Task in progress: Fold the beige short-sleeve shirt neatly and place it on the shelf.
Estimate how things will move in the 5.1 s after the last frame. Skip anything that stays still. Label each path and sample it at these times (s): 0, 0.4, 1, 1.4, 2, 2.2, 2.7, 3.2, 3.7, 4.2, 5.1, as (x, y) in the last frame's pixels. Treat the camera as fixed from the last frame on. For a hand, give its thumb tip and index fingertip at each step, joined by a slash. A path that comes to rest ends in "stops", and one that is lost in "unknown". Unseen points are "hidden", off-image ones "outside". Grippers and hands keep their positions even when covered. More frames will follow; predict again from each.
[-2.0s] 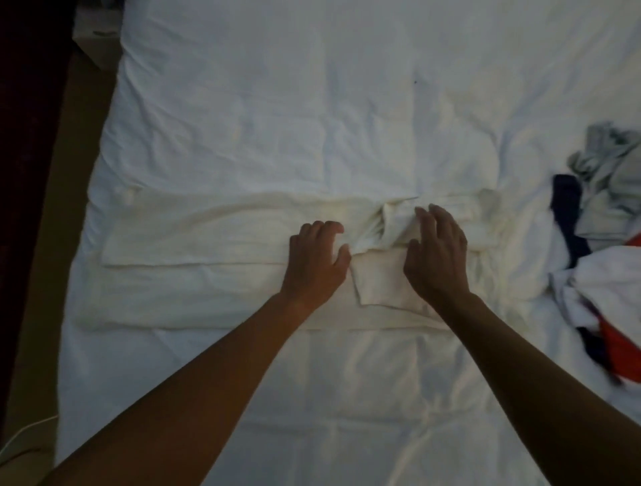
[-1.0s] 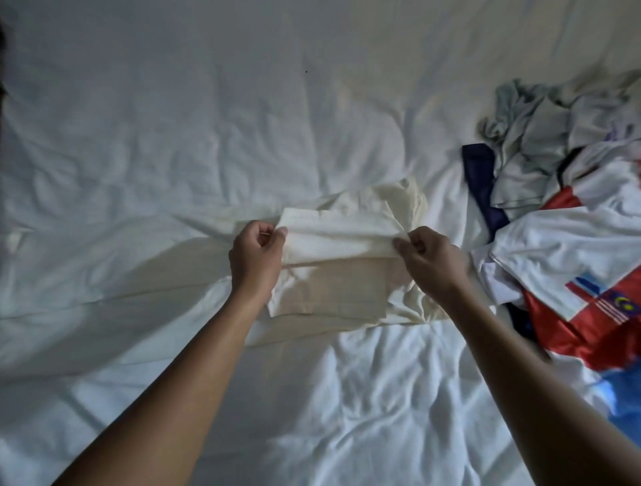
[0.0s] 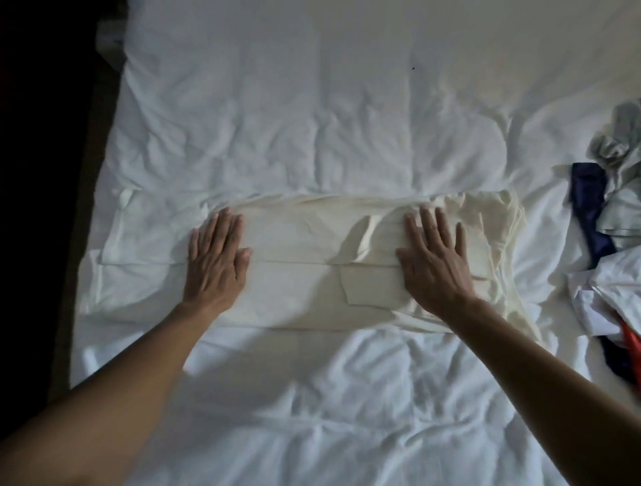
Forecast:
beige short-sleeve shirt with football player print: (301, 263) (305, 258) (235, 278) (222, 276) (225, 272) (213, 274) (302, 265) (362, 268) (365, 261) (355, 267) (352, 278)
left hand: (244, 250)/(237, 220) (127, 263)/(113, 243) (106, 299)/(99, 308) (96, 305)/(81, 303) (93, 301)/(91, 307) (78, 297)/(61, 294) (257, 308)/(273, 293) (319, 336)/(313, 306) (349, 313)/(355, 313) (344, 314)/(334, 288) (253, 305)/(242, 300)
right hand: (403, 248)/(413, 215) (229, 253)/(231, 221) (123, 202)/(144, 203) (115, 193)/(114, 195) (107, 215)/(129, 206) (99, 204)/(106, 203) (290, 202)/(263, 198) (337, 217)/(353, 208) (340, 197)/(346, 200) (351, 230)/(357, 199) (253, 206)/(272, 182)

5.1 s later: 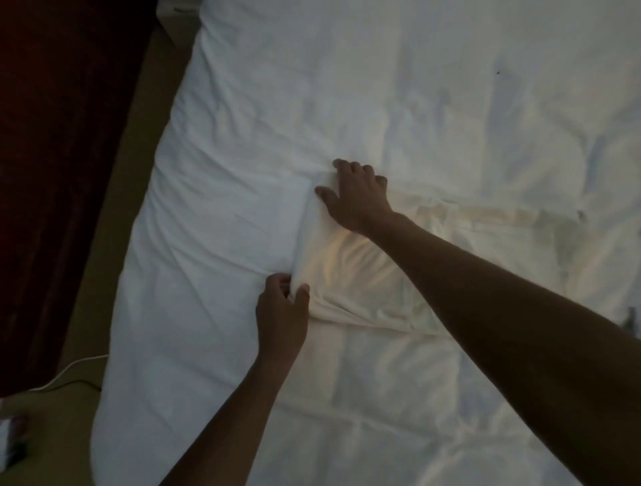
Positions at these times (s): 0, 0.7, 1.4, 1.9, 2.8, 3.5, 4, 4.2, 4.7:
beige short-sleeve shirt with football player print: (411, 276) (503, 270) (532, 282) (524, 294) outside (485, 295) (464, 322) (456, 318) (459, 358)
left hand: (304, 287)/(291, 281) (474, 339)/(463, 326) (591, 354)/(590, 335) (591, 247)/(572, 207) (609, 140)/outside (402, 296)/(380, 303) (368, 310)/(362, 318) (410, 354)/(410, 357) (399, 386)/(396, 368)
right hand: (319, 187)/(338, 166) (511, 189)/(505, 184) (616, 283)/(609, 274) (594, 355)/(598, 360) outside (532, 365)/(539, 371) (512, 397)/(518, 403) (559, 325)/(572, 328) (517, 442)/(530, 466)

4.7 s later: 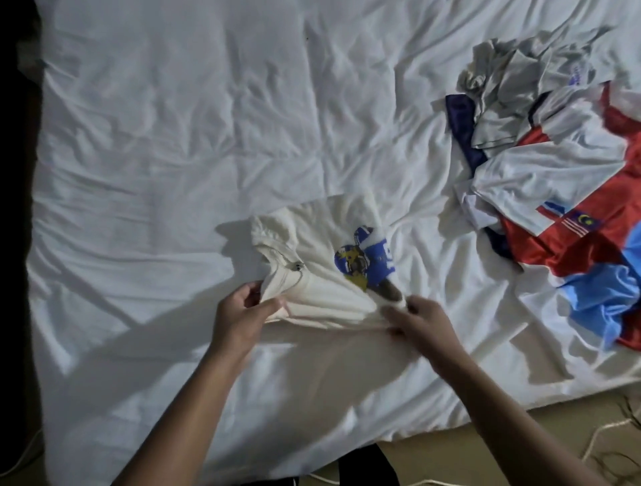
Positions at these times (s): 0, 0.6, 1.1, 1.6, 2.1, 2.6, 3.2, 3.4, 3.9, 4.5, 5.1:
beige short-sleeve shirt with football player print: (325, 266) (317, 290) (316, 290) (241, 139) (288, 273) stops
left hand: (285, 303)/(280, 291) (251, 328)/(245, 324) (337, 340)/(327, 334) (168, 169)/(168, 165) (235, 331)/(222, 329) (222, 340)/(217, 345) (239, 310)/(234, 322) (230, 287)/(229, 299) (235, 271)/(235, 273) (228, 238)/(218, 248) (225, 233)/(213, 238)
right hand: (385, 312)/(400, 326) (363, 296)/(374, 300) (368, 252)/(372, 253) (335, 120)/(335, 118) (348, 306)/(367, 293) (363, 310)/(368, 312) (345, 278)/(352, 283) (341, 265)/(346, 278) (337, 244)/(347, 265) (331, 206)/(342, 226) (334, 198)/(332, 213)

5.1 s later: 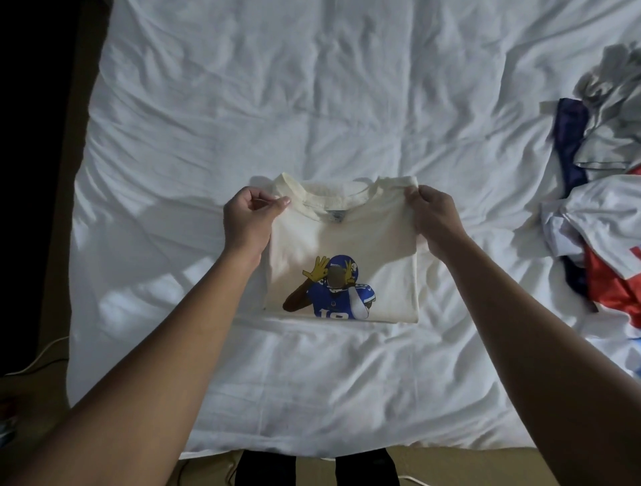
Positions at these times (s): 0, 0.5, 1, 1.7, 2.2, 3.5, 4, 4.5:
beige short-sleeve shirt with football player print: (343, 253) (342, 256) (342, 257) (314, 269) outside hidden hidden hidden
left hand: (287, 198)/(274, 200) (313, 271)/(307, 237) (295, 277)/(288, 246) (236, 269)/(247, 219) outside unknown
right hand: (409, 186)/(402, 202) (362, 261)/(377, 227) (380, 279)/(396, 249) (405, 269)/(404, 222) (218, 217)/(185, 60) unknown

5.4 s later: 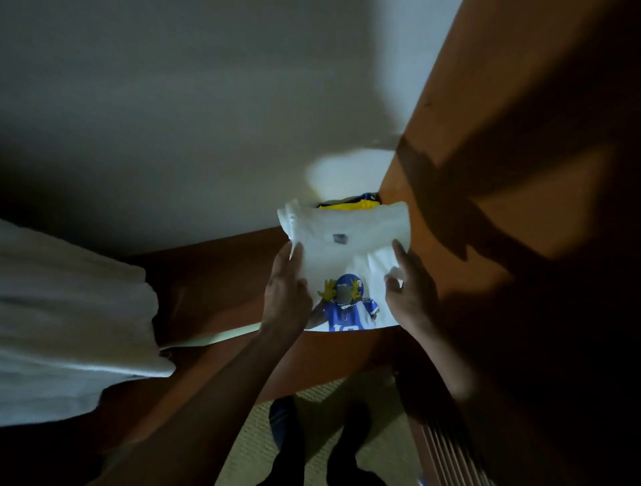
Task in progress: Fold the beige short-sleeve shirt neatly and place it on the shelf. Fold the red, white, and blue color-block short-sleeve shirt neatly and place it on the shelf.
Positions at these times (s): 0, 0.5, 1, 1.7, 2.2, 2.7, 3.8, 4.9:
beige short-sleeve shirt with football player print: (346, 269) (354, 220) (350, 226) (350, 229) (350, 229) (350, 229) hidden hidden
left hand: (294, 287)/(295, 247) (327, 237)/(322, 217) (329, 254)/(317, 253) (328, 255)/(321, 240) (313, 255)/(308, 251) (475, 364)/(475, 346) unknown
right hand: (390, 278)/(396, 244) (382, 228)/(382, 199) (352, 264)/(353, 242) (355, 266)/(354, 243) (380, 288)/(394, 269) (539, 469)/(566, 437) unknown

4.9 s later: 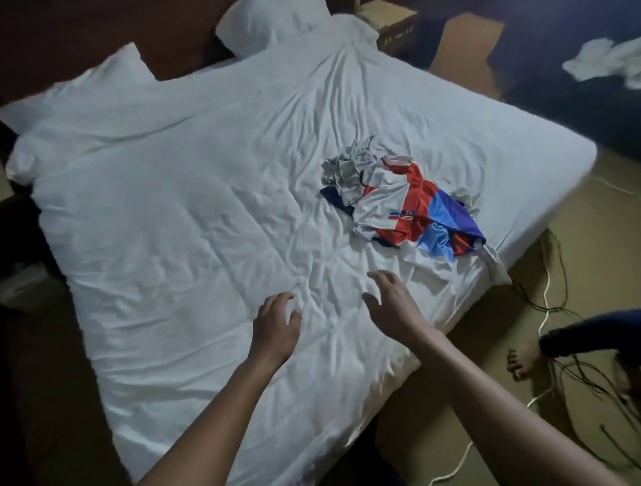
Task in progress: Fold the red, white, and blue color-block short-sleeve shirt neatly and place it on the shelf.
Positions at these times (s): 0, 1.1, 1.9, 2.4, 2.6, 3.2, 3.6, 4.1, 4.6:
red, white and blue color-block shirt: (416, 208) (407, 204) (269, 294) (136, 292) (122, 299) (195, 203) (172, 202) (138, 198) (169, 199)
left hand: (295, 311)/(292, 297) (339, 270)/(325, 256) (223, 283)/(250, 291) (36, 236)/(26, 226) (34, 172)/(30, 157) (176, 181)/(171, 186) (73, 97)/(65, 124) (78, 204)/(76, 205) (132, 235)/(125, 226)
right hand: (365, 296)/(370, 274) (393, 207)/(392, 208) (281, 226)/(271, 226) (206, 201)/(193, 201) (122, 238)/(94, 196) (137, 22)/(121, 28) (146, 80)/(144, 79) (102, 21)/(88, 29) (161, 25)/(143, 18)

